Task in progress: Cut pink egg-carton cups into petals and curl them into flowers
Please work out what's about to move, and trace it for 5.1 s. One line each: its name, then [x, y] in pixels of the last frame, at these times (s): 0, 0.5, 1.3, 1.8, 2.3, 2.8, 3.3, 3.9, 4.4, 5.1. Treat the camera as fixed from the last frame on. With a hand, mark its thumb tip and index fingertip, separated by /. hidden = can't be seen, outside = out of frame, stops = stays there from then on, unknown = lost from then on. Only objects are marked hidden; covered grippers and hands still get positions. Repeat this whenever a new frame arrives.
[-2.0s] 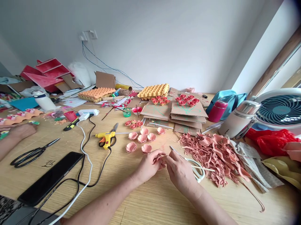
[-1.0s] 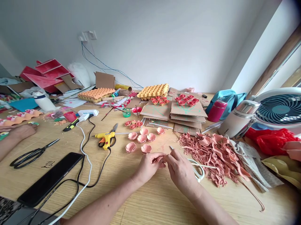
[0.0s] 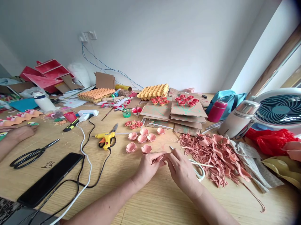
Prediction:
thin white curling stick: [198, 164] [198, 165] [198, 164] [198, 165] [198, 164] [197, 163] [197, 166] [196, 170] [198, 170] [199, 170]

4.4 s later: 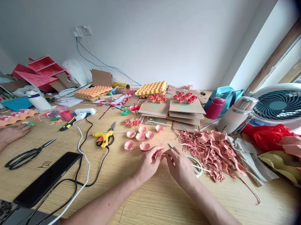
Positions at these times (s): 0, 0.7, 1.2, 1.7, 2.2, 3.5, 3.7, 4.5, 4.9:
left hand: [161, 157]/[165, 150] [160, 156]/[165, 152] [164, 152]/[164, 154] [164, 153]/[163, 152] [161, 152]/[163, 153] [162, 152]/[161, 155] stops

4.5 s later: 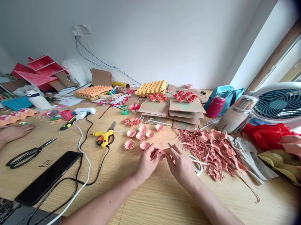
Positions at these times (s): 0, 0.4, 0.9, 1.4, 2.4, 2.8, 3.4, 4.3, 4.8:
pink egg-carton petal cup: [159, 154] [159, 155] [159, 154] [162, 156] [161, 152] [165, 150] [167, 150] [167, 150] [163, 151]
thin white curling stick: [196, 161] [196, 160] [195, 160] [197, 161] [199, 162] [202, 160] [202, 159] [204, 159] [201, 161]
stack of pink petal cups: [144, 145] [144, 145] [144, 145] [144, 145] [144, 145] [144, 145] [144, 145] [146, 146] [156, 153]
left hand: [163, 153]/[162, 154] [163, 153]/[161, 155] [162, 154]/[161, 154] [165, 153]/[165, 152] [165, 159]/[166, 146] [153, 149]/[157, 142] [141, 136]/[144, 137] [148, 148]/[149, 148] [159, 159]/[161, 152]
right hand: [166, 154]/[164, 155] [166, 154]/[163, 156] [166, 154]/[163, 156] [168, 153]/[165, 152] [171, 151]/[169, 153] [175, 150]/[174, 152] [176, 149]/[175, 153] [176, 149]/[175, 152] [173, 150]/[171, 153]

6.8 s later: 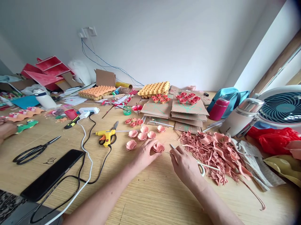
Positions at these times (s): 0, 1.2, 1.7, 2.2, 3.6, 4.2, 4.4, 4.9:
pink egg-carton petal cup: [159, 148] [159, 147] [164, 141] [165, 136] stops
thin white curling stick: [202, 164] [191, 158] [191, 152] [194, 146] [197, 159] stops
stack of pink petal cups: [159, 149] [159, 149] [164, 142] [165, 138] stops
stack of pink petal cups: [131, 145] [144, 148] [147, 147] [147, 148] [148, 147] [148, 146] [149, 149] [149, 151]
left hand: [161, 151]/[161, 144] [146, 151]/[147, 149] [149, 150]/[151, 146] [150, 152]/[151, 147] [146, 144]/[149, 145] [148, 148]/[148, 152] [151, 153]/[151, 152] [152, 157]/[155, 147]
right hand: [172, 154]/[171, 156] [165, 159]/[163, 163] [169, 153]/[163, 149] [172, 147]/[168, 146] [171, 155]/[166, 155] stops

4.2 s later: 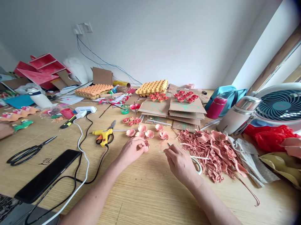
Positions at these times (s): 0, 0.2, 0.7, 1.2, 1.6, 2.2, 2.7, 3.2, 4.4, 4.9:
thin white curling stick: [195, 157] [195, 157] [194, 157] [176, 158] [176, 158] [173, 156] [172, 156] [175, 156] [179, 157] [176, 158]
stack of pink petal cups: [145, 146] [146, 148] [146, 150] [151, 158] [151, 158] [156, 160] [157, 161] [156, 161] [149, 156] [153, 160]
left hand: [145, 147]/[145, 151] [148, 152]/[148, 151] [149, 156]/[152, 146] [158, 164]/[160, 153] [161, 166]/[162, 153] [164, 173]/[165, 156] [162, 170]/[162, 157] [164, 164]/[163, 160] [148, 152]/[152, 155] [156, 157]/[158, 159]
right hand: [168, 154]/[164, 154] [168, 154]/[164, 155] [167, 155]/[163, 155] [159, 161]/[157, 159] [162, 160]/[159, 161] [168, 155]/[164, 150] [168, 155]/[165, 154] [165, 155]/[164, 155] [167, 153]/[165, 153] [162, 155]/[164, 153]

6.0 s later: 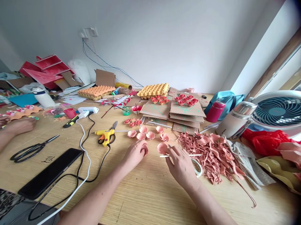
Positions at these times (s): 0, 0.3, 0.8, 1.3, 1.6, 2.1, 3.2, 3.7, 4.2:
thin white curling stick: [181, 156] [180, 155] [178, 157] [183, 158] [180, 160] [182, 161] [184, 164] [190, 166] [192, 166]
pink egg-carton petal cup: [162, 148] [162, 148] [157, 150] [156, 151] [157, 154] [157, 156] [157, 156] [158, 159] [158, 159]
left hand: [142, 150]/[148, 146] [145, 145]/[149, 141] [161, 157]/[161, 144] [158, 159]/[159, 147] [158, 162]/[161, 150] [158, 163]/[163, 152] [160, 159]/[163, 155] [158, 153]/[161, 157] [158, 153]/[162, 153]
right hand: [169, 155]/[165, 153] [169, 156]/[164, 153] [163, 160]/[162, 147] [167, 154]/[163, 154] [167, 156]/[164, 152] [168, 155]/[161, 152] [168, 157]/[161, 154] [166, 157]/[160, 157] [167, 158]/[161, 158]

